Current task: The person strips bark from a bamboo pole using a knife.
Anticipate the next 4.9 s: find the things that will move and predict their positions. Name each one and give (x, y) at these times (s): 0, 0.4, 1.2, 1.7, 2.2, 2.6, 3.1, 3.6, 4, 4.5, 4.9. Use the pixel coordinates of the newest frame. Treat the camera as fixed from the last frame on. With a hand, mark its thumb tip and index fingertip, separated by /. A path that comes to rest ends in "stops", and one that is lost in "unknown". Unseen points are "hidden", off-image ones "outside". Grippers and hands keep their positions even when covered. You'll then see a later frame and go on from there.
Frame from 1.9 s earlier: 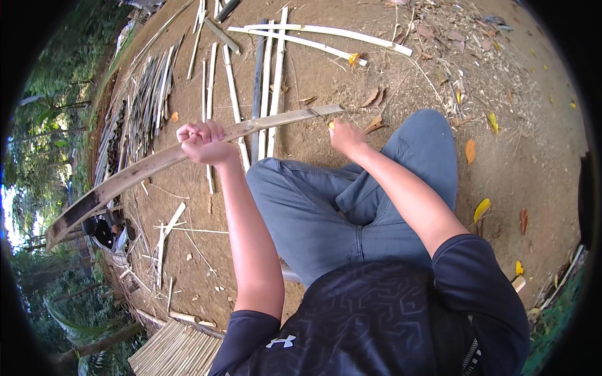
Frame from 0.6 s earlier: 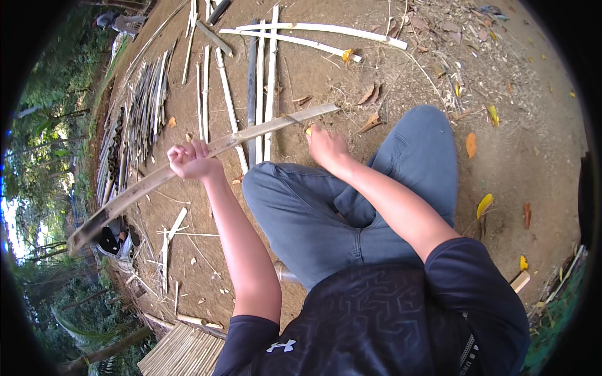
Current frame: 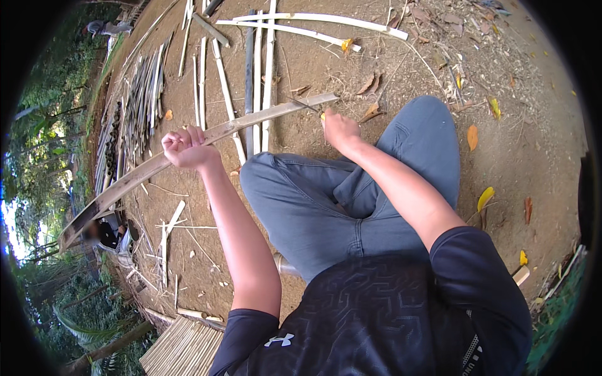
long split bamboo strip: (159, 163) (159, 169) (158, 156) (157, 161) (157, 155) (157, 152) (167, 141) (155, 152) (164, 160) (163, 149) (164, 147)
knife with yellow handle: (314, 111) (305, 119) (325, 112) (321, 111) (325, 111) (333, 111) (346, 109) (339, 112) (338, 113) (324, 108) (340, 110)
left hand: (174, 142)/(178, 141) (174, 146)/(178, 147) (176, 134)/(178, 134) (171, 141)/(176, 141) (175, 132)/(176, 130) (174, 132)/(177, 130) (185, 120)/(189, 118) (175, 131)/(181, 131) (182, 138)/(185, 138) (176, 134)/(179, 131) (178, 132)/(181, 130)
right hand: (324, 119)/(330, 118) (316, 126)/(323, 125) (335, 123)/(338, 123) (326, 122)/(330, 121) (330, 120)/(334, 121) (336, 121)/(338, 121) (347, 118)/(349, 118) (342, 118)/(352, 119) (338, 119)/(347, 117) (330, 116)/(340, 117) (339, 113)/(349, 112)

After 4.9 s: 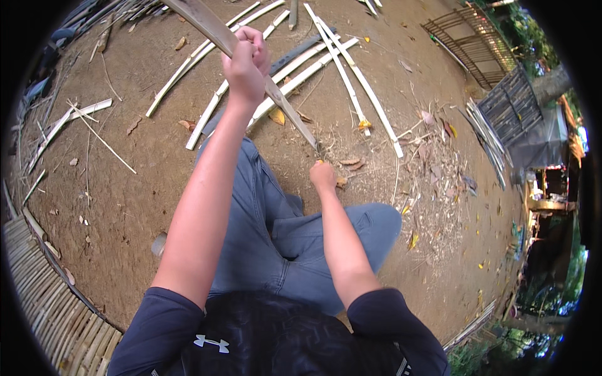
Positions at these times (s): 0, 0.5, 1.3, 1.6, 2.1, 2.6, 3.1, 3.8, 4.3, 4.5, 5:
long split bamboo strip: (221, 37) (221, 39) (231, 39) (223, 45) (224, 47) (233, 44) (278, 43) (262, 42) (282, 42) (282, 42) (256, 44)
knife with yellow handle: (319, 157) (319, 160) (314, 152) (310, 153) (310, 156) (315, 137) (321, 145) (326, 130) (323, 150) (324, 156) (318, 155)
left hand: (252, 45)/(258, 47) (252, 47)/(259, 49) (265, 50)/(270, 55) (252, 48)/(259, 52) (254, 48)/(259, 51) (265, 53)/(272, 54) (308, 59)/(312, 60) (292, 56)/(299, 58) (313, 59)/(318, 60) (310, 58)/(316, 59) (286, 55)/(293, 56)
right hand: (318, 159)/(321, 164) (315, 165)/(319, 171) (310, 162)/(312, 168) (306, 159)/(307, 167) (307, 162)/(310, 167) (316, 147)/(319, 152) (319, 156)/(321, 161) (327, 142)/(326, 147) (324, 162)/(324, 166) (325, 167)/(325, 167) (318, 165)/(316, 172)

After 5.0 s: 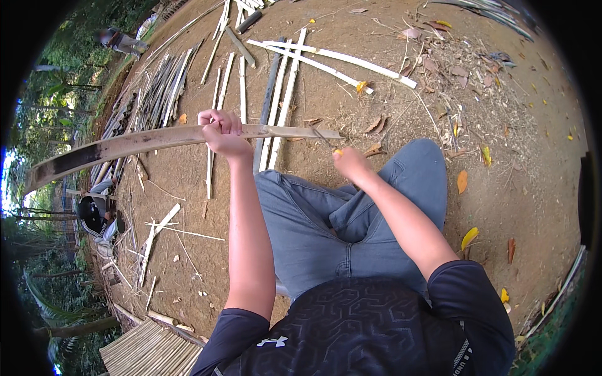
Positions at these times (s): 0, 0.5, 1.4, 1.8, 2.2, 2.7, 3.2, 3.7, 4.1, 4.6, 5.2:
long split bamboo strip: (194, 134) (188, 143) (198, 141) (201, 133) (202, 120) (204, 101) (177, 73) (200, 56) (191, 56) (198, 56) (203, 47)
knife with yellow handle: (329, 145) (347, 148) (296, 134) (337, 115) (315, 130) (325, 132) (319, 124) (309, 112) (299, 103) (315, 116) (347, 144)
left hand: (215, 122)/(217, 119) (208, 130)/(210, 127) (222, 129)/(228, 126) (228, 123)/(232, 120) (225, 106)/(230, 113) (248, 82)/(239, 101) (197, 67)/(210, 72) (230, 56)/(239, 65) (215, 55)/(224, 62) (224, 54)/(232, 63) (231, 44)/(238, 53)
right hand: (334, 152)/(341, 158) (347, 154)/(354, 157) (309, 140)/(315, 144) (344, 122)/(354, 131) (323, 143)/(323, 154) (329, 147)/(332, 156) (327, 139)/(330, 151) (316, 128)/(323, 145) (307, 119)/(318, 136) (328, 134)/(330, 146) (345, 157)/(349, 167)

